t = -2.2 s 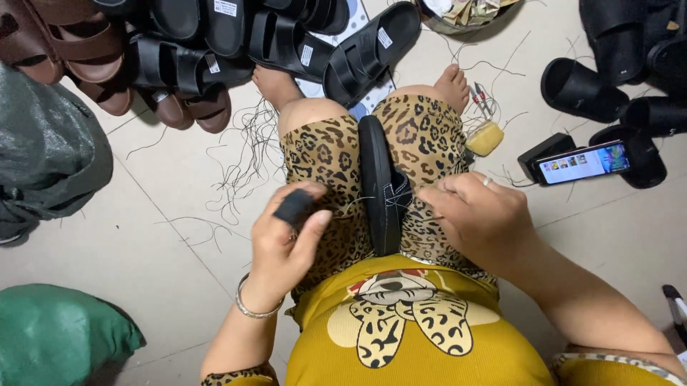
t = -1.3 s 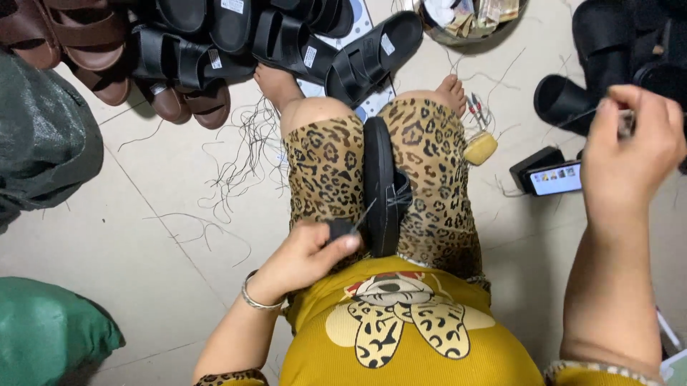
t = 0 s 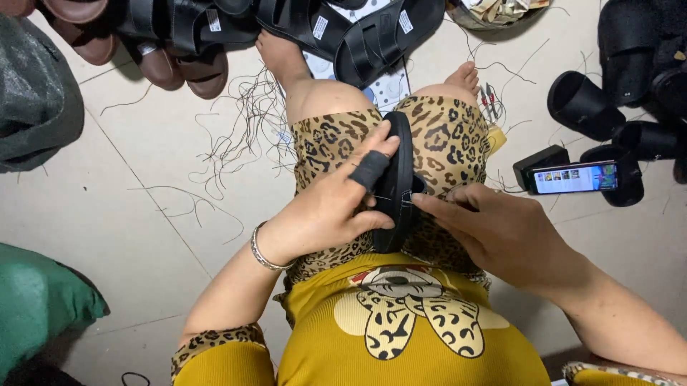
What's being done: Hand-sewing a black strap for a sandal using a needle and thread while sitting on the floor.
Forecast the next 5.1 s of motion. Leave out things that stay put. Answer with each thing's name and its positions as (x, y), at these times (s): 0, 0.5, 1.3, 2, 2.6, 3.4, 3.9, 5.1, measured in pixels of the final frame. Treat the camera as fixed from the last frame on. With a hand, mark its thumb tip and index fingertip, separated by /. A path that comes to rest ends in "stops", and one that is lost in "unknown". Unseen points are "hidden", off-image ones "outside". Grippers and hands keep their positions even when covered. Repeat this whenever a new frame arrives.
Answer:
wooden-handled sewing awl: (456, 204) (452, 202) (562, 204) (632, 169) outside hidden hidden (445, 195)
sewing thread: hidden hidden hidden (381, 189) (364, 181) (423, 193) hidden hidden
left hand: (381, 227)/(397, 139) (393, 214)/(397, 135) (373, 196)/(382, 165) (351, 196)/(351, 173) (227, 148)/(226, 126) (394, 226)/(359, 249) (337, 189)/(319, 147) (338, 241)/(344, 236)
right hand: (451, 225)/(418, 203) (459, 227)/(419, 188) (533, 229)/(513, 199) (457, 204)/(482, 233) (684, 113)/(676, 115) (490, 154)/(485, 213) (466, 221)/(447, 190) (429, 202)/(434, 169)

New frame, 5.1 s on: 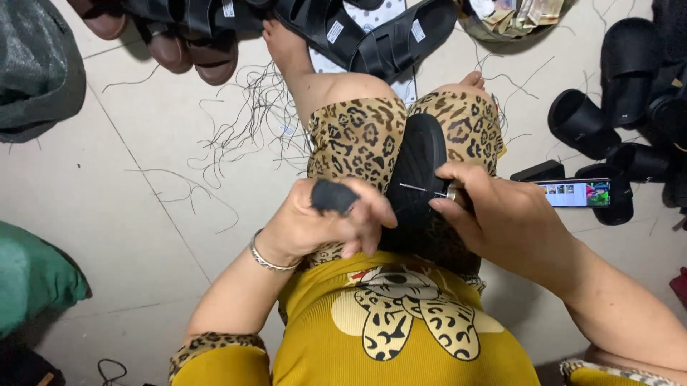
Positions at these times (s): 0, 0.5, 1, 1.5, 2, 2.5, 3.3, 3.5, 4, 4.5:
wooden-handled sewing awl: (459, 195) (553, 232) (476, 222) (583, 186) (679, 154) (484, 224) (594, 149) (557, 168) (469, 213) (462, 203)
sewing thread: hidden (382, 196) (398, 184) (390, 183) (383, 181) (404, 180) (384, 183) (388, 186) (399, 195) (412, 205)
left hand: (357, 230)/(364, 225) (364, 182)/(370, 162) (327, 158)/(327, 136) (347, 174)/(344, 153) (239, 116)/(233, 88) (395, 207)/(391, 155) (274, 169)/(286, 158) (295, 152)/(292, 123) (411, 215)/(422, 139) (388, 233)/(392, 220)
right hand: (442, 201)/(451, 168) (541, 255)/(508, 216) (439, 227)/(440, 216) (446, 198)/(433, 196) (679, 126)/(671, 128) (460, 211)/(448, 211) (578, 142)/(613, 103) (484, 203)/(471, 183) (463, 244)/(438, 198) (445, 208)/(449, 186)

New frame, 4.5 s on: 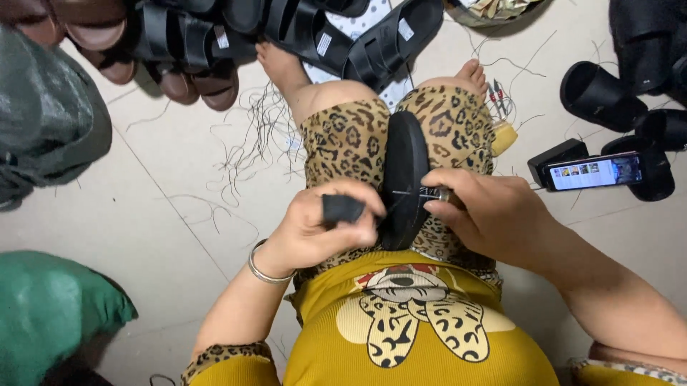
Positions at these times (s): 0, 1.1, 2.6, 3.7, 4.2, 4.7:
wooden-handled sewing awl: (451, 195) (505, 217) (478, 179) (653, 148) hidden hidden
sewing thread: (393, 204) (364, 190) (406, 185) (391, 208) (390, 162) (417, 185)
left hand: (373, 234)/(374, 222) (302, 175)/(289, 161) (383, 200)/(385, 187) (381, 235)/(384, 237) (375, 80)/(377, 75) (296, 21)/(317, 38)
right hand: (434, 203)/(435, 179) (475, 229)/(466, 208) (446, 171)/(455, 158) (615, 142)/(612, 132) (452, 251)/(444, 250) (481, 175)/(483, 200)

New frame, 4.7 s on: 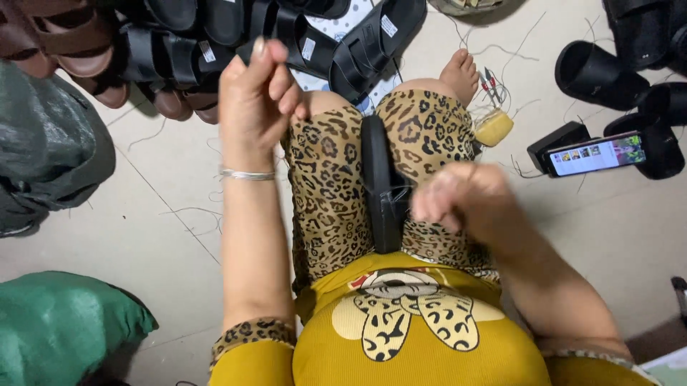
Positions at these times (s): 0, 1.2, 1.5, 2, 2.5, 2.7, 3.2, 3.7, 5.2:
black sandal with white stitching: (382, 186) (382, 186) (316, 174) (325, 319) stops
wooden-handled sewing awl: hidden (508, 101) (469, 184) (414, 277) (429, 255) (434, 247) (449, 232) (450, 232) hidden
red-handled thread snips: (494, 89) (520, 43) (488, 114) (387, 222) (380, 225) (411, 201) (425, 190) (422, 188) (383, 216)
sewing thread: (389, 195) hidden hidden (330, 284) (326, 272) (325, 268) (349, 237) (353, 230) hidden
left hand: (251, 49)/(275, 61) (228, 130)/(216, 114) (361, 214)/(338, 198) (298, 272)/(310, 271) (310, 313)/(321, 316) (312, 274)/(312, 256) (358, 259)/(333, 240) (366, 251)/(332, 249) (265, 267)/(286, 267)
right hand: (452, 178)/(456, 203) (506, 60)/(524, 32) (519, 118)/(476, 108) (379, 241)/(390, 218) (368, 235)/(371, 223) (402, 223)/(404, 201) (426, 207)/(423, 183) (428, 205)/(423, 182) (392, 214)/(409, 210)

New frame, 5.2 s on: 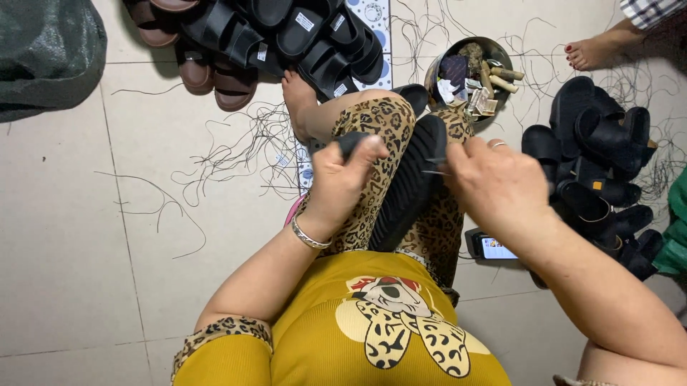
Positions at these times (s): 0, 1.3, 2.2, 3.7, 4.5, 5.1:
black sandal with white stitching: (409, 184) (423, 152) (425, 140) (429, 147) stops
wooden-handled sewing awl: hidden (478, 230) (455, 215) (473, 231) (432, 224) (497, 251)
red-handled thread snips: (438, 167) (451, 187) stops
sewing thread: hidden (364, 198) (381, 172) hidden (391, 196) (383, 204)
left hand: (368, 140)/(378, 153) (393, 239)/(400, 209) (409, 235)/(411, 170) (362, 287)/(377, 268) (370, 199)/(375, 192) (347, 194)/(354, 167)
right hand: (449, 165)/(467, 162) (481, 204)/(487, 194) (446, 235)/(421, 215) (406, 279)/(401, 293) (425, 222)/(424, 198) (477, 258)/(474, 233)

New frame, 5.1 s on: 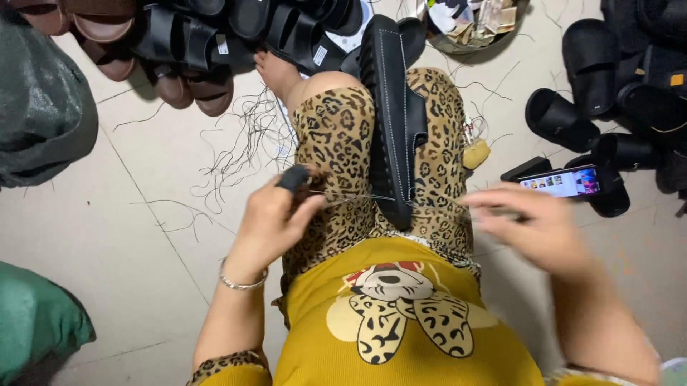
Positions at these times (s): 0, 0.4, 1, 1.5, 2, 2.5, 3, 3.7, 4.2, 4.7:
black sandal with white stitching: (394, 122) (394, 122) (394, 122) (380, 119) (376, 118) (379, 116) (376, 124) stops
wooden-handled sewing awl: (510, 214) (489, 211) (458, 206) (433, 202) (435, 204) (405, 203) (409, 206) hidden hidden (487, 191)
sewing thread: (360, 198) (331, 209) (327, 208) (364, 202) hidden hidden hidden (374, 205) (346, 197) (342, 196)
left hand: (317, 199)/(317, 168) (246, 200)/(225, 185) (83, 168)/(71, 185) (384, 227)/(366, 150) (387, 219)/(366, 157) (379, 219)/(366, 169) (347, 249)/(341, 252) (351, 202)/(343, 201) (319, 195)/(312, 179) (283, 173)/(283, 166)
right hand: (482, 230)/(475, 202) (484, 261)/(473, 261) (597, 200)/(591, 183) (434, 217)/(405, 203) (438, 230)/(405, 199) (395, 209)/(397, 198) (397, 216)/(400, 194) (512, 216)/(498, 195) (437, 247)/(428, 238) (449, 177)/(451, 176)

